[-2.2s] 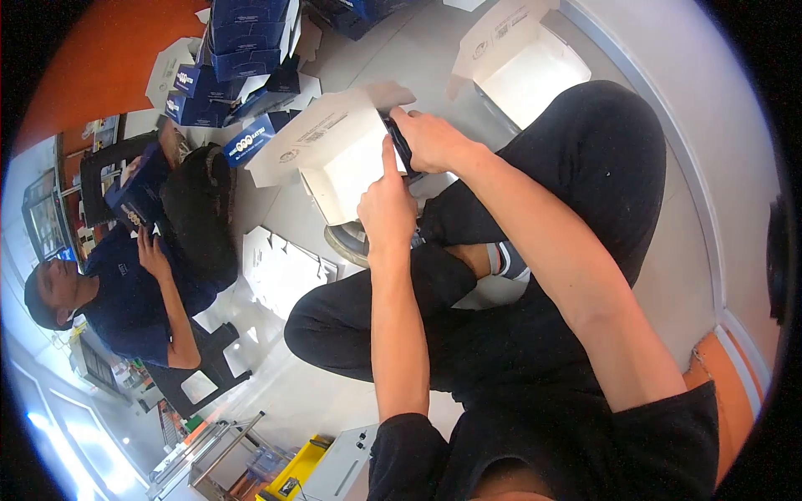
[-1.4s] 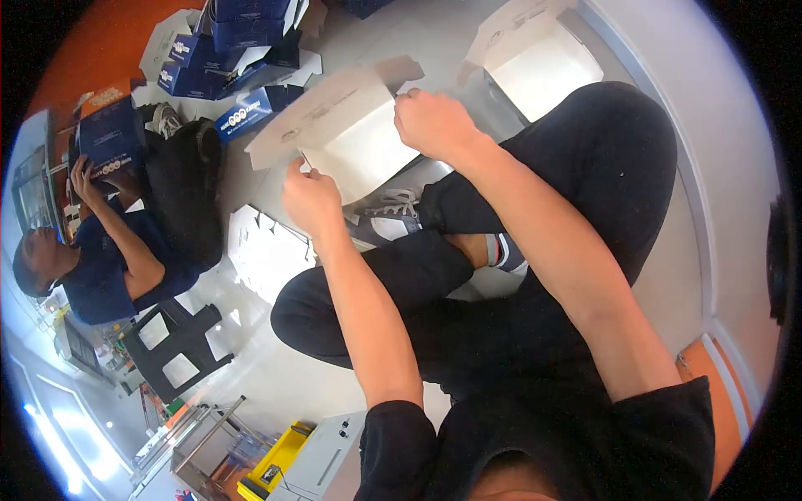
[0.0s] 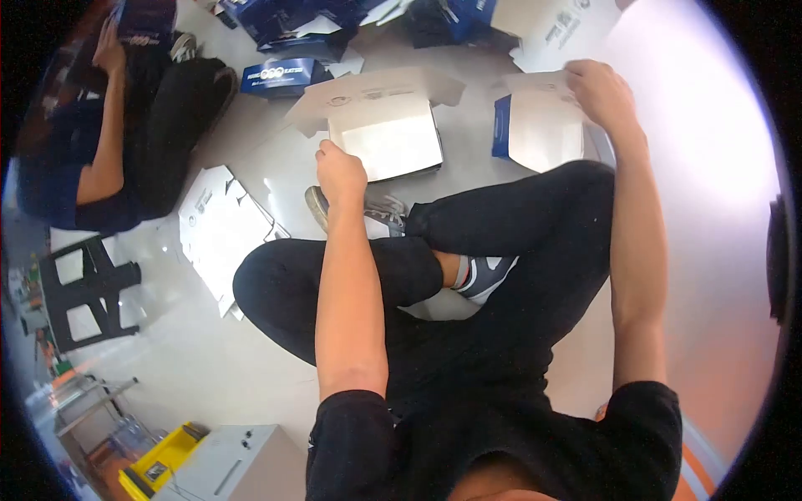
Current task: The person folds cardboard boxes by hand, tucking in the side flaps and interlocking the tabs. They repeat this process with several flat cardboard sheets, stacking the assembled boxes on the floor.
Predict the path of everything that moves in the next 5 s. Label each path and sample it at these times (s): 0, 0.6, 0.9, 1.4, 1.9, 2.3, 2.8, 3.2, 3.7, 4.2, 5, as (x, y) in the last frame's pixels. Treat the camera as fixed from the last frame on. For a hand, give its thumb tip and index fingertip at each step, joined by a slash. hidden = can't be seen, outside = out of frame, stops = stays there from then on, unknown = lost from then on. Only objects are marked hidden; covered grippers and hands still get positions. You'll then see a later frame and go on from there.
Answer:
stack of nested blue and white cardboard boxes: (382, 132) (357, 142) (380, 151) (374, 129) (382, 124) (376, 125) (381, 133) (388, 130) (388, 133) (387, 129) (374, 131)
blue and white cardboard box: (541, 123) (387, 118) (384, 113) (369, 117) (376, 113) (369, 116) (365, 125) (370, 123) (374, 130) (370, 123) (366, 126)
left hand: (339, 154)/(330, 146) (350, 142)/(339, 130) (327, 139)/(326, 146) (313, 139)/(315, 147) (332, 142)/(331, 148) (330, 150)/(321, 145) (430, 163)/(436, 139) (429, 161)/(435, 147) (440, 177)/(434, 161) (427, 121)/(411, 103) (421, 126)/(411, 125)
right hand: (577, 75)/(570, 65) (393, 51)/(376, 33) (457, 117)/(475, 101) (424, 116)/(434, 105) (438, 110)/(439, 107) (429, 115)/(434, 113) (441, 143)/(428, 121) (440, 143)/(437, 121) (440, 150)/(435, 133) (431, 145)/(430, 134) (431, 141)/(432, 135)

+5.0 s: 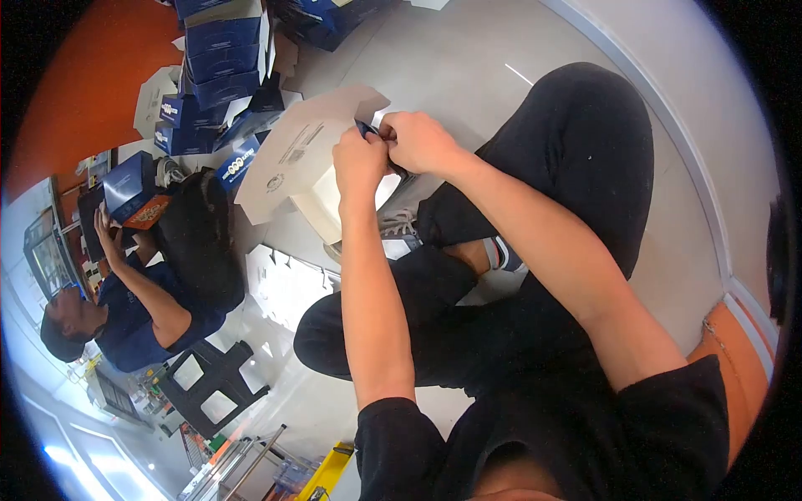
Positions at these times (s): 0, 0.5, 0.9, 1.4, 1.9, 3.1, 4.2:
stack of nested blue and white cardboard boxes: (326, 182) (325, 182) (339, 179) (342, 175) (321, 192) (329, 198) (314, 197)
blue and white cardboard box: (321, 175) (319, 174) (335, 173) (337, 170) (319, 189) hidden hidden
blue and white cardboard box: hidden hidden hidden outside outside (331, 170) (309, 188)
left hand: (372, 136)/(365, 138) (372, 127)/(365, 136) (305, 192)/(298, 199) (316, 195)/(314, 199) (264, 240)/(265, 239) (304, 211)/(308, 199) (380, 181)/(341, 147)
right hand: (387, 146)/(387, 136) (389, 150)/(390, 140) (385, 158)/(399, 150) (385, 148)/(402, 140) outside (259, 146)/(233, 118) (354, 139)/(356, 125)

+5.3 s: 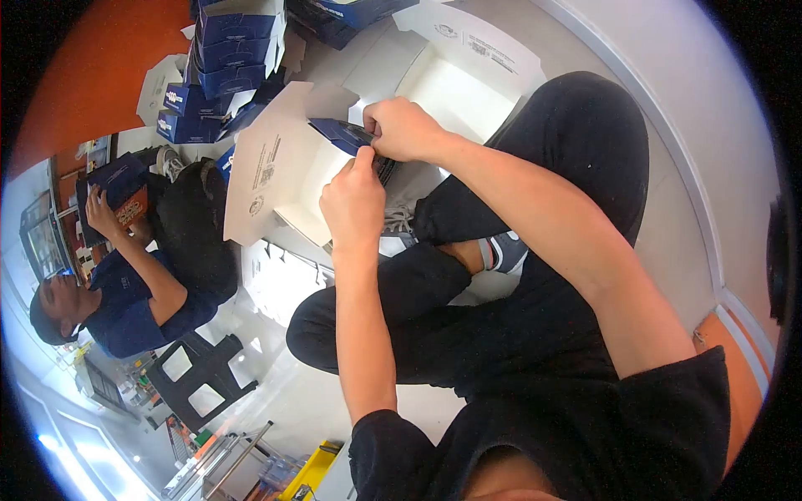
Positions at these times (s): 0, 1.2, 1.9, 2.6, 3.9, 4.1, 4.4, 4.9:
stack of nested blue and white cardboard boxes: (311, 173) (335, 178) (333, 176) (324, 181) (312, 199) (277, 267) (309, 216) (316, 201)
blue and white cardboard box: (305, 169) (325, 172) (326, 174) (327, 170) (326, 171) (294, 214) hidden hidden
blue and white cardboard box: (464, 81) (464, 81) (464, 81) (464, 81) (431, 64) (284, 138) (297, 175) (308, 166)
left hand: (368, 163)/(368, 159) (344, 146)/(342, 140) (348, 139)/(347, 135) (300, 205)/(296, 210) (300, 210)/(292, 215) (246, 227)/(258, 215) (285, 210)/(282, 204) (297, 207)/(299, 205)
right hand: (377, 143)/(374, 130) (374, 140)/(354, 129) (371, 135)/(364, 131) (376, 133)/(378, 130) (410, 99)/(404, 83) (360, 237)/(336, 233) (364, 221)/(346, 221) (382, 164)/(331, 130)

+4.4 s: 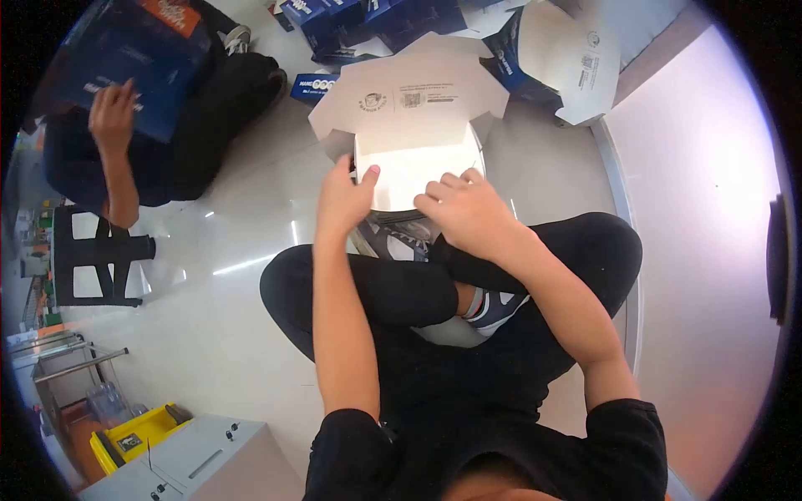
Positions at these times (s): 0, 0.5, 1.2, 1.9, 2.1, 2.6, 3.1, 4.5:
stack of nested blue and white cardboard boxes: (414, 175) (419, 170) (421, 143) (427, 138) (427, 136) (436, 161) (439, 152) (420, 149)
blue and white cardboard box: (414, 140) (417, 142) (401, 133) (400, 132) (399, 130) (403, 147) stops
left hand: (377, 156)/(361, 150) (374, 163)/(369, 163) (463, 182)/(477, 152) (452, 185)/(459, 164) (454, 187)/(461, 161) (438, 131)/(454, 124) (436, 133)/(442, 131) (356, 144)/(351, 143)
right hand: (440, 213)/(426, 202) (474, 186)/(468, 136) (478, 178)/(473, 143) (465, 166)/(462, 150) (463, 159)/(461, 149) (458, 144)/(452, 128) (459, 143)/(455, 124) (460, 143)/(462, 142)

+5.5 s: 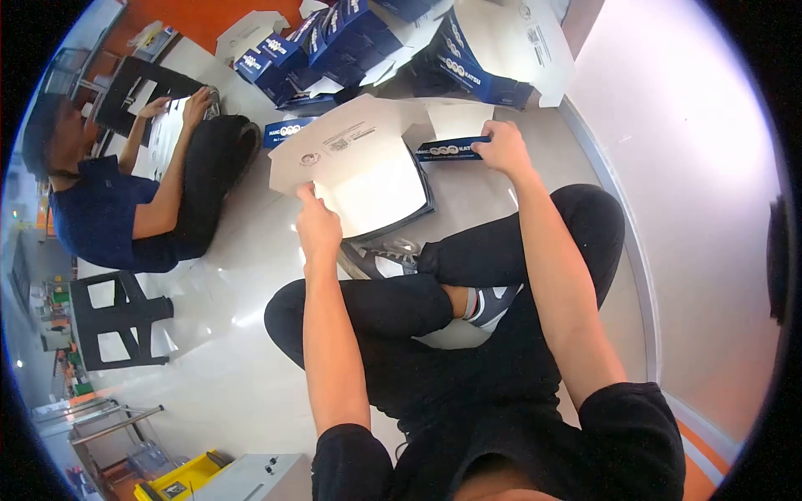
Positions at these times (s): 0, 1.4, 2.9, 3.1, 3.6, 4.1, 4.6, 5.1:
stack of nested blue and white cardboard boxes: (367, 178) (374, 182) (394, 188) (394, 182) (385, 175) (387, 181) (401, 190) (402, 188)
blue and white cardboard box: (451, 132) (483, 54) (389, 173) (395, 171) (393, 164) (396, 170) (407, 171) (409, 164)
left hand: (319, 207)/(311, 189) (319, 194)/(310, 170) (438, 223)/(448, 180) (434, 217)/(453, 192) (418, 209)/(432, 191) (425, 225)/(435, 210) (412, 171)/(427, 159) (414, 174)/(420, 168)
right hand: (479, 146)/(485, 135) (515, 120)/(529, 121) (457, 216)/(449, 176) (454, 219)/(453, 170) (447, 226)/(444, 197) (448, 223)/(446, 204) (452, 212)/(444, 206) (450, 198)/(451, 191)

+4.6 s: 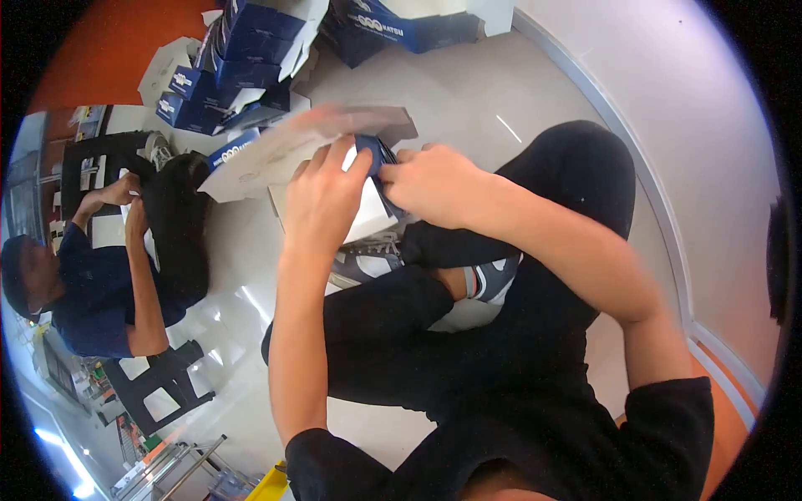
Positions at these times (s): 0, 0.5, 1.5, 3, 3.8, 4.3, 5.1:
stack of nested blue and white cardboard boxes: (345, 194) (346, 190) (334, 183) (330, 173) (352, 213) (347, 224) (359, 232)
blue and white cardboard box: (426, 19) (426, 19) (426, 19) outside (243, 182) (298, 170) (315, 172)
left hand: (348, 169)/(361, 149) (352, 171)/(357, 162) (276, 179)/(271, 176) (282, 201)/(264, 200) (289, 208)/(283, 200) (283, 222)/(274, 200) (292, 227)/(283, 201)
right hand: (414, 197)/(404, 191) (409, 178)/(408, 169) (385, 170)/(402, 171) outside/(409, 2) (347, 253)/(317, 255) (371, 208)/(347, 207) (380, 214)/(364, 207)

